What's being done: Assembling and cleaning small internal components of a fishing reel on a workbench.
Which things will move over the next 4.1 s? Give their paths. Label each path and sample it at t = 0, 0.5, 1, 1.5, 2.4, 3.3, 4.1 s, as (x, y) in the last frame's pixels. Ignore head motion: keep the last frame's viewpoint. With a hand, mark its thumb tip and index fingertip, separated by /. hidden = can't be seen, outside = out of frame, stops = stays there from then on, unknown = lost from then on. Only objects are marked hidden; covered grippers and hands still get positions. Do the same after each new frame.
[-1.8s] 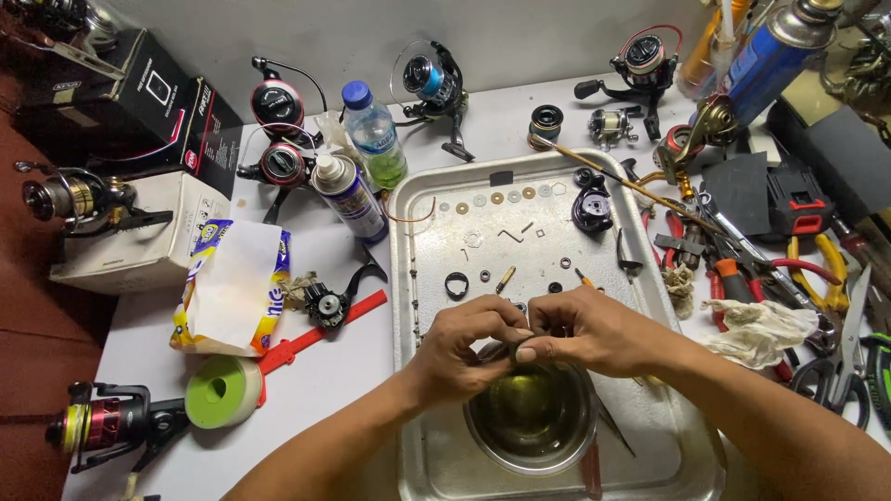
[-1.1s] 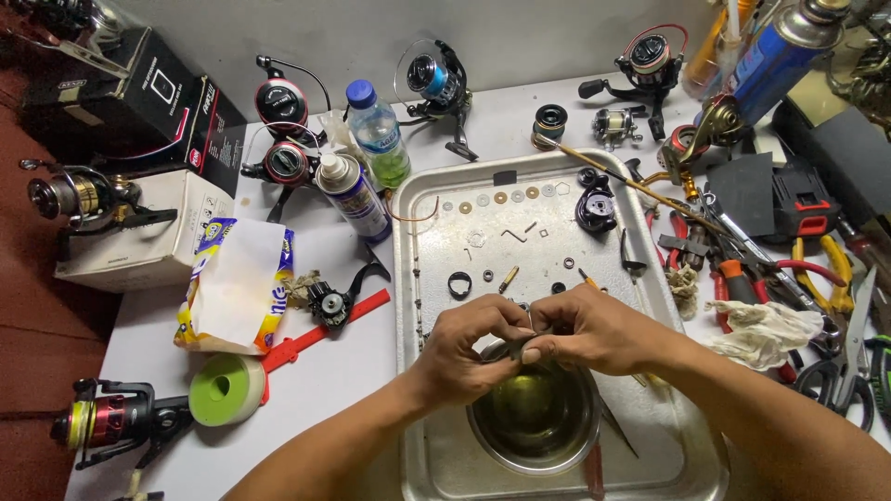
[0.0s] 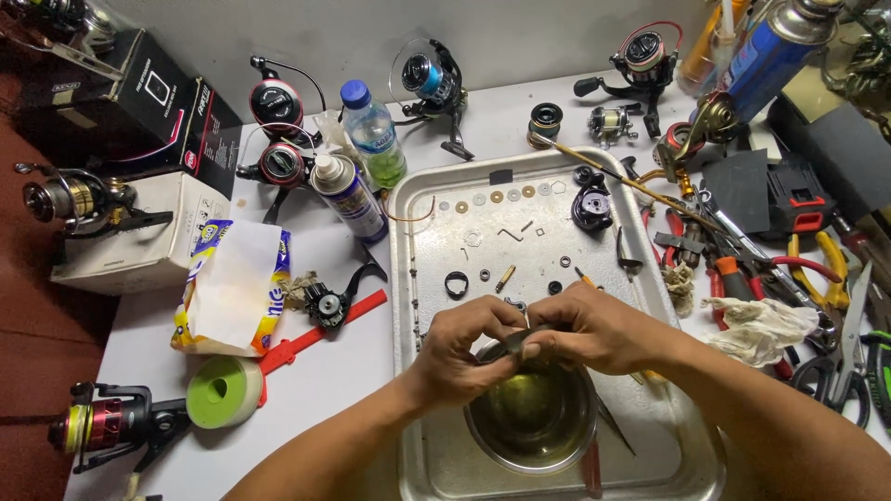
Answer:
small dark piece of sandpaper: (517, 341) (512, 334) (512, 331) (517, 337) (522, 351) (528, 349) (532, 352)
left hand: (536, 349)/(520, 348) (527, 343)/(516, 339) (526, 337)/(520, 333) (526, 345)/(522, 326) (532, 350)/(531, 334) (524, 351)/(527, 336) (526, 358)/(536, 341)
right hand: (521, 344)/(548, 361) (520, 331)/(544, 353) (524, 333)/(546, 352) (533, 343)/(555, 360) (527, 357)/(560, 370) (523, 363)/(557, 388) (521, 363)/(571, 382)

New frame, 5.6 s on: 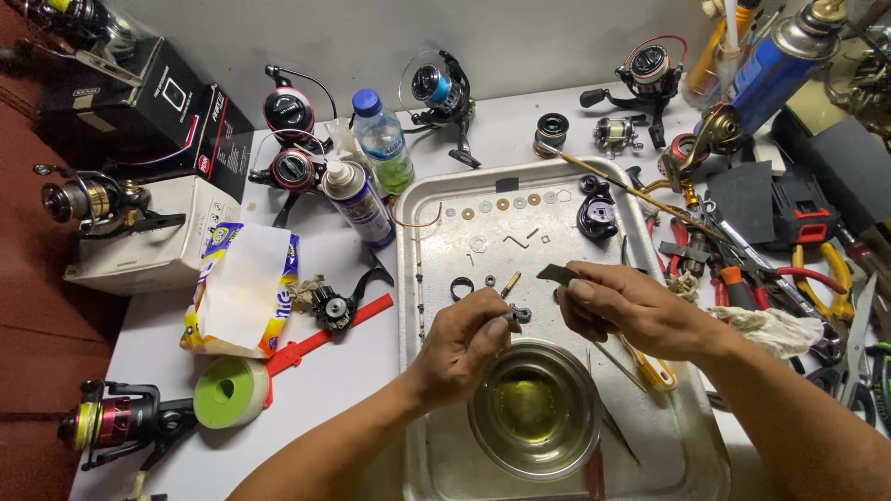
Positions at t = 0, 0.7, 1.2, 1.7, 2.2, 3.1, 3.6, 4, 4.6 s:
small dark piece of sandpaper: (557, 274) (539, 340) (526, 390) (526, 390) (526, 390) (536, 377) (541, 371) (534, 371) (530, 351)
small metal reel part: (510, 317) (535, 343) (538, 357) (537, 355) (539, 351) hidden hidden hidden hidden
left hand: (500, 324)/(517, 332) (529, 344)/(526, 361) (537, 358)/(521, 383) (534, 352)/(509, 377) (537, 352)/(514, 379) (530, 359)/(514, 358) (510, 330)/(525, 319) (502, 309)/(509, 293) (509, 333)/(515, 328)
right hand: (571, 279)/(578, 324) (531, 357)/(550, 339) (528, 367)/(557, 355) (534, 368)/(551, 358) (526, 371)/(559, 356) (527, 358)/(544, 358) (542, 336)/(551, 342) (555, 377)/(537, 358) (552, 368)/(550, 362)

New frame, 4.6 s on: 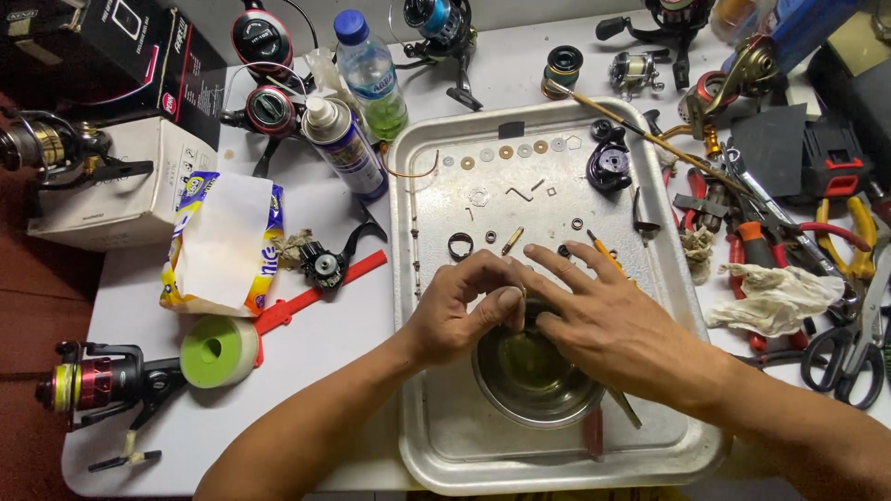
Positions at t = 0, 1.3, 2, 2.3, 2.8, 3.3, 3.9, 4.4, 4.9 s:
small dark piece of sandpaper: (536, 315) (562, 329) (578, 288) (561, 310) (558, 316) (552, 310) (535, 298) (540, 289) (540, 292)
small metal reel part: hidden hidden (535, 301) (550, 312) (548, 315) hidden hidden hidden hidden
left hand: (516, 296)/(522, 291) (516, 291)/(517, 280) (534, 312)/(530, 295) (547, 325)/(535, 274) (552, 332)/(531, 291) (551, 327)/(532, 286) (532, 310)/(505, 272) (532, 311)/(499, 274) (530, 309)/(508, 268)
right hand: (558, 331)/(555, 325) (589, 337)/(583, 327) (595, 309)/(594, 294) (574, 316)/(556, 303) (563, 331)/(561, 308) (575, 335)/(564, 307) (552, 308)/(542, 299) stops

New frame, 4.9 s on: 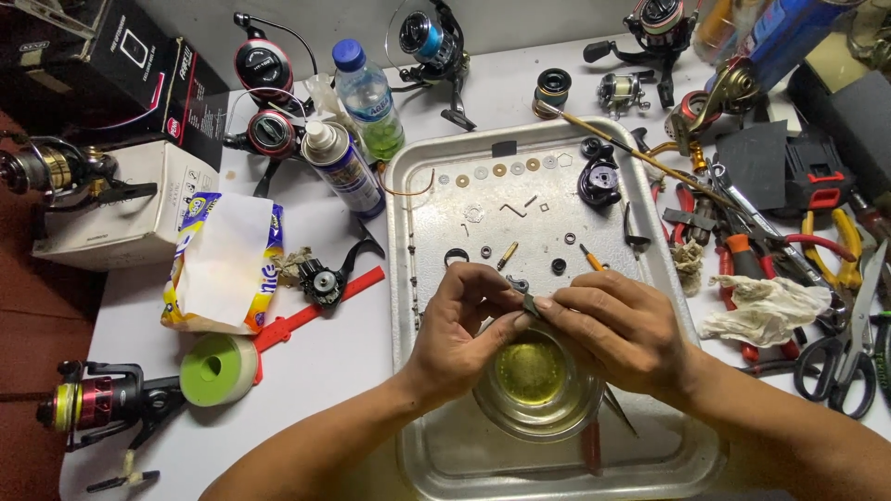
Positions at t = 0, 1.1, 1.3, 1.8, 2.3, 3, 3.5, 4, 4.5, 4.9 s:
right hand: (546, 316)/(539, 311) (548, 335)/(532, 324) (541, 320)/(531, 309) (535, 319)/(529, 310) (542, 332)/(525, 321) (539, 321)/(531, 311) (537, 322)/(523, 308) (540, 319)/(524, 309) (535, 312)/(531, 307) (538, 322)/(524, 311)

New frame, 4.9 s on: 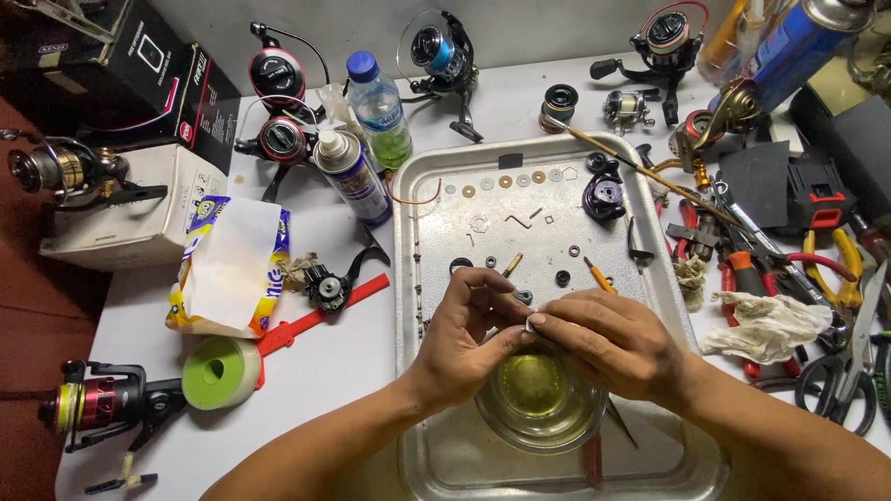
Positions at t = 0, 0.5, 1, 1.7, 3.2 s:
left hand: (529, 333)/(508, 287) (530, 336)/(511, 289) (530, 338)/(508, 293) (529, 336)/(509, 299) (532, 333)/(515, 317)

